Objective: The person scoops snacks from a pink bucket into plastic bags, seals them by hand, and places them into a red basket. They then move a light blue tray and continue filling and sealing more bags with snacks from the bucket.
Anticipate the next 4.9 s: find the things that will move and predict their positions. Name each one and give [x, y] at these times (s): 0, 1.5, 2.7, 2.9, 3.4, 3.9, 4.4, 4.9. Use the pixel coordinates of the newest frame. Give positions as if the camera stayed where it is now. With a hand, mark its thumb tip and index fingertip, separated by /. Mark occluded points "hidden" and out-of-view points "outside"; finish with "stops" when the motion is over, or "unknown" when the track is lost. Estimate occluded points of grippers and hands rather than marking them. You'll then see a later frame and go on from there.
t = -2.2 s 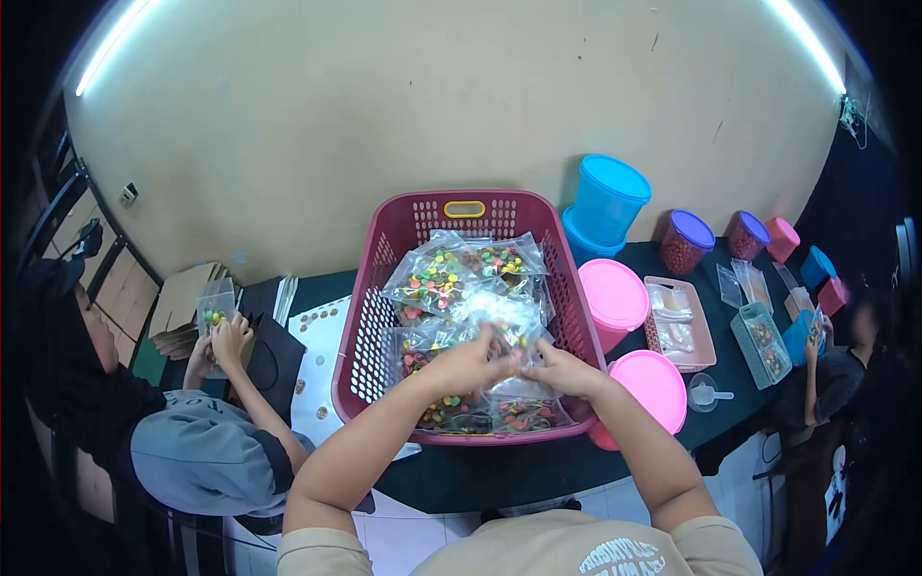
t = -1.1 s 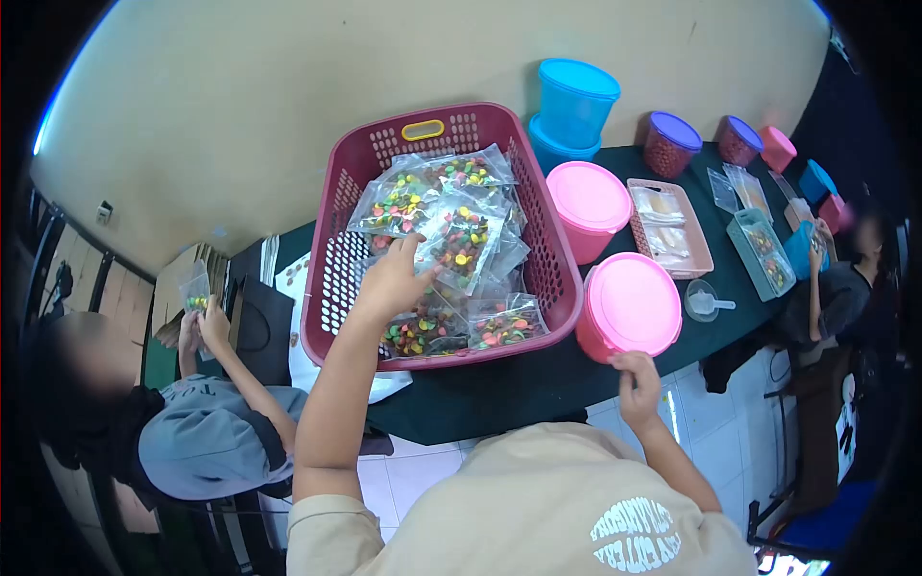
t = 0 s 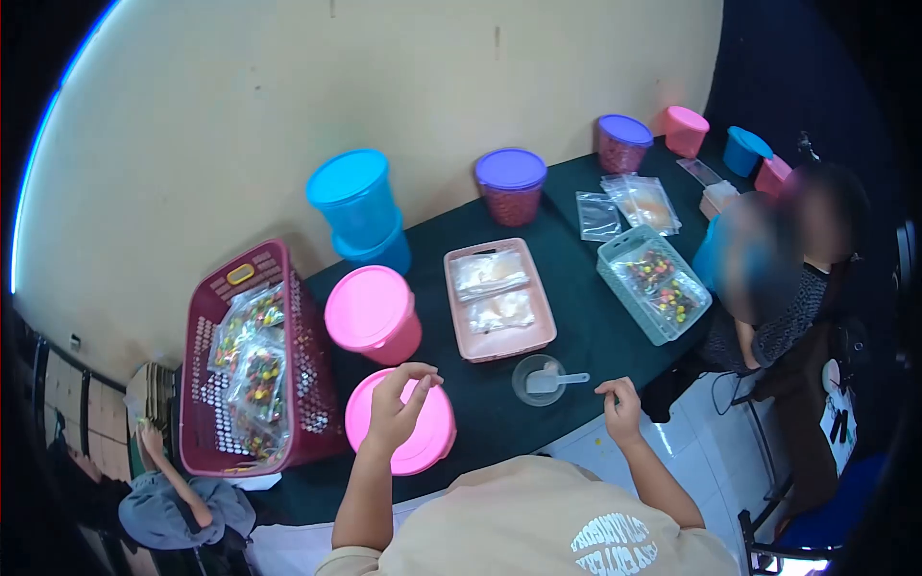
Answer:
clear zip bag: [598, 216] [600, 212] [588, 245] [589, 242] [614, 263] [557, 386] [514, 459] [494, 447]
left hand: [429, 380]/[432, 373] [600, 243]/[585, 223] [575, 235]/[570, 241] [568, 252]/[554, 267] [583, 279]/[577, 271] [549, 396]/[525, 366] [551, 503]/[532, 437] [534, 467]/[504, 431]
right hand: [609, 394]/[602, 391] [606, 243]/[601, 219] [590, 257]/[580, 245] [597, 248]/[589, 243] [635, 280]/[630, 261] [585, 391]/[582, 389] [517, 484]/[521, 479] [512, 461]/[519, 456]

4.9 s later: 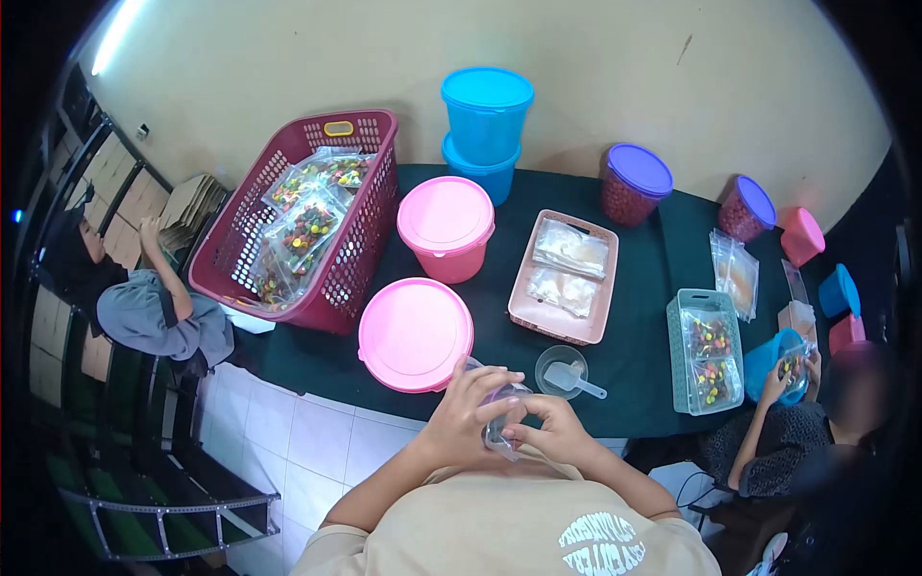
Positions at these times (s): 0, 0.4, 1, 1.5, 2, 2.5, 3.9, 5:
clear zip bag: [497, 410] [525, 366] [528, 366] [494, 374] [503, 398] [288, 365] [349, 331] [392, 342]
round pink bucket lid: [415, 334] [415, 334] [415, 334] [415, 334] [415, 334] [408, 332] [443, 207] [443, 207]
pink snack bucket: [419, 343] [419, 343] [419, 343] [419, 343] [419, 343] [419, 343] [419, 343] [460, 368]
left hand: [518, 452]/[519, 401] [540, 421]/[536, 385] [587, 433]/[616, 386] [568, 408]/[585, 380] [537, 467]/[546, 393] [326, 399]/[292, 333] [355, 357]/[359, 315] [407, 356]/[394, 329]
right hand: [503, 434]/[512, 434] [556, 391]/[567, 394] [562, 387]/[573, 352] [560, 387]/[560, 357] [535, 398]/[533, 370] [409, 379]/[407, 353] [495, 286]/[507, 272] [570, 398]/[582, 392]

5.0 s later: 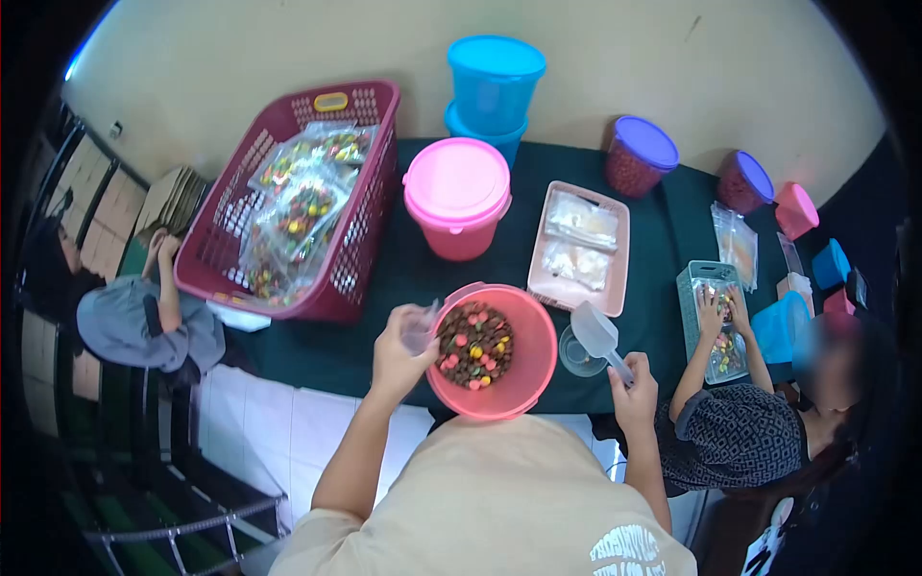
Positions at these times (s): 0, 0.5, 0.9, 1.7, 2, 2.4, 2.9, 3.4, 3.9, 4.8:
clear zip bag: [419, 328] [467, 347] [454, 346] [444, 340] [432, 325] [403, 303] [392, 284] [390, 306] [388, 327] [369, 309]
pink snack bucket: [490, 351] [526, 365] [526, 365] [500, 352] [489, 349] [461, 324] stops
translucent plastic scoop: [601, 338] [500, 370] [519, 352] [526, 330] [471, 368] [449, 330] [477, 333] [468, 327] [456, 333] [427, 354]
left hand: [438, 342]/[420, 313] [474, 356]/[468, 331] [470, 365]/[448, 329] [459, 353]/[451, 322] [445, 340]/[438, 308] [418, 322]/[410, 286] [402, 304]/[396, 269] [398, 353]/[412, 279] [401, 372]/[416, 289] [412, 385]/[444, 328]
right hand: [611, 373]/[623, 366] [533, 378]/[530, 370] [545, 376]/[545, 367] [538, 360]/[538, 348] [492, 389]/[493, 380] [475, 344]/[466, 343] [512, 350]/[501, 359] [510, 347]/[503, 359] [503, 355]/[493, 362] [442, 355]/[444, 366]

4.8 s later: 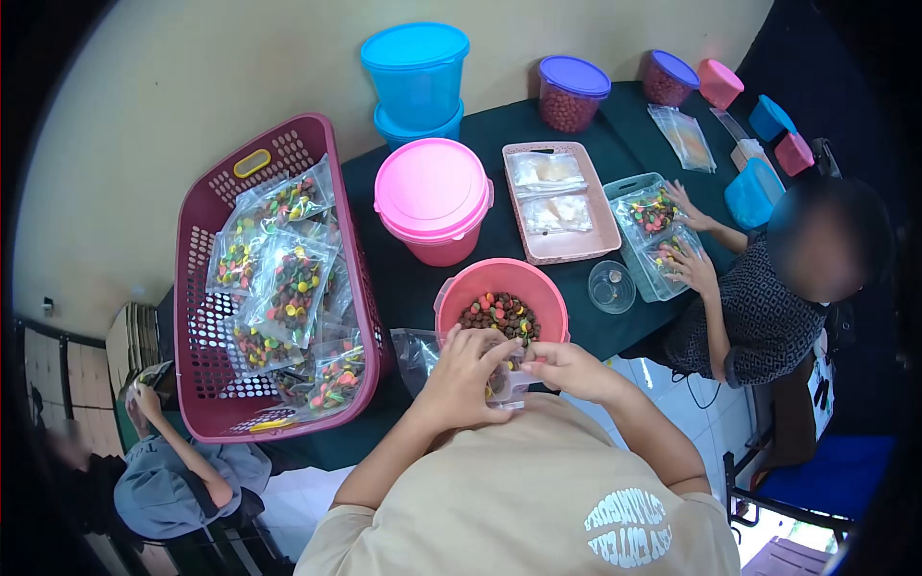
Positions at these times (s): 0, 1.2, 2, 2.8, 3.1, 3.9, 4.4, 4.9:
clear zip bag: [432, 363] [427, 374] [443, 364] [516, 363] [516, 373] [501, 414] [523, 384] [484, 408]
pink snack bucket: [501, 317] [501, 317] [513, 326] [537, 324] [535, 323] [499, 320] stops
translucent plastic scoop: [511, 374] [481, 318] [505, 363] [524, 352] [525, 337] [542, 308] [534, 352] [559, 293]
left hand: [510, 408]/[518, 344] [430, 348]/[414, 317] [461, 360]/[446, 315] [536, 384]/[508, 330] [536, 385]/[502, 337] [521, 410]/[473, 374] [557, 393]/[495, 339] [431, 421]/[425, 340]
right hand: [524, 368]/[528, 375] [497, 335]/[491, 328] [537, 377]/[530, 373] [544, 355]/[543, 353] [558, 330]/[558, 334] [588, 275]/[588, 275] [574, 314]/[564, 302] [632, 258]/[636, 229]

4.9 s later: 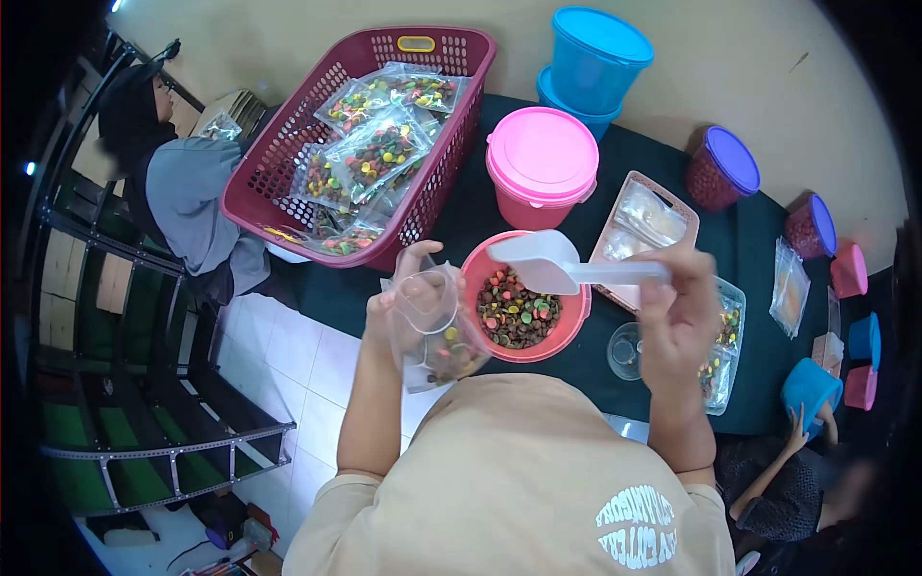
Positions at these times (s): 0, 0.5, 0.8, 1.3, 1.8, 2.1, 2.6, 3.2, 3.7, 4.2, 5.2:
clear zip bag: [436, 331] [445, 343] [442, 344] [464, 324] [489, 332] [445, 344] [418, 334] [365, 333] [342, 315] [383, 318] [513, 367]
round pink bucket lid: [543, 153] [543, 153] [543, 153] [543, 153] [543, 153] [543, 153] [543, 153] [546, 153] [538, 243] [533, 297] [520, 288]
translucent plastic scoop: [555, 265] [518, 310] [518, 330] [539, 303] [510, 327] [667, 325] [634, 356] stops
left hand: [385, 299]/[439, 246] [471, 327]/[456, 292] [469, 327]/[454, 292] [482, 353]/[459, 291] [513, 360]/[495, 294] [382, 330]/[408, 254] [393, 385]/[359, 297] [360, 381]/[318, 287] [340, 344]/[328, 271] [380, 355]/[371, 281] [477, 360]/[475, 338]
right hand: [638, 281]/[656, 254] [530, 328]/[524, 317] [536, 328]/[536, 316] [586, 274]/[584, 274] [559, 348]/[557, 331] [721, 338]/[723, 326] [660, 373]/[665, 373] [545, 232]/[555, 202] [521, 302]/[529, 291] [504, 365]/[509, 357] [510, 392]/[553, 388]

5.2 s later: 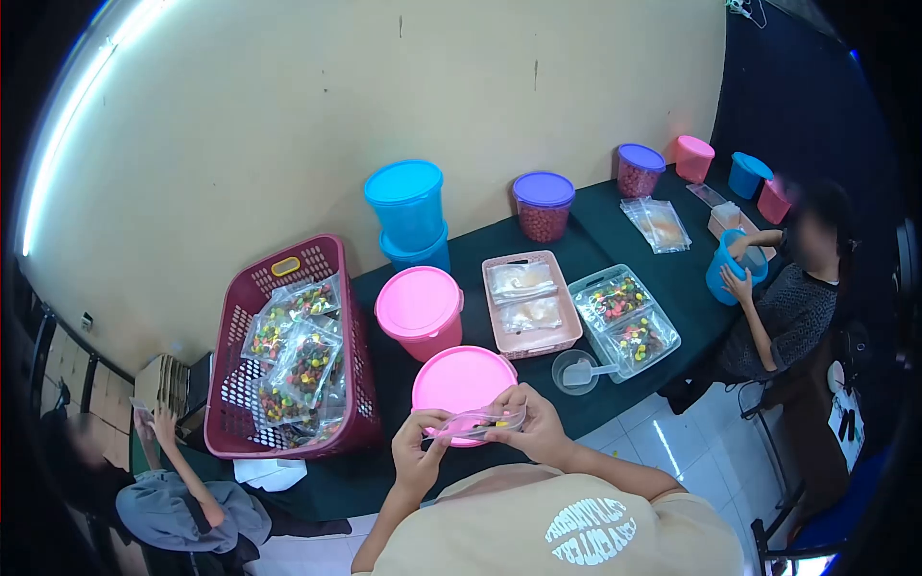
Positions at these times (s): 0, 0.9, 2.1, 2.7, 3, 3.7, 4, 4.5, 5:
clear zip bag: [475, 425] [549, 382] [547, 376] [545, 373] [559, 365] [528, 391] [518, 400] [473, 403] [495, 316]
left hand: [452, 436]/[442, 427] [525, 386]/[521, 387] [543, 381]/[540, 378] [524, 391]/[517, 393] [509, 381]/[485, 369] [522, 403]/[522, 388] [500, 415]/[503, 403] [439, 399]/[444, 397] [313, 445]/[308, 425]
right hand: [485, 439]/[508, 417] [564, 376]/[562, 374] [549, 380]/[546, 368] [574, 365]/[576, 357] [582, 336]/[589, 336] [537, 386]/[532, 381] [536, 385]/[539, 377] [534, 391]/[523, 350] [499, 328]/[493, 318]

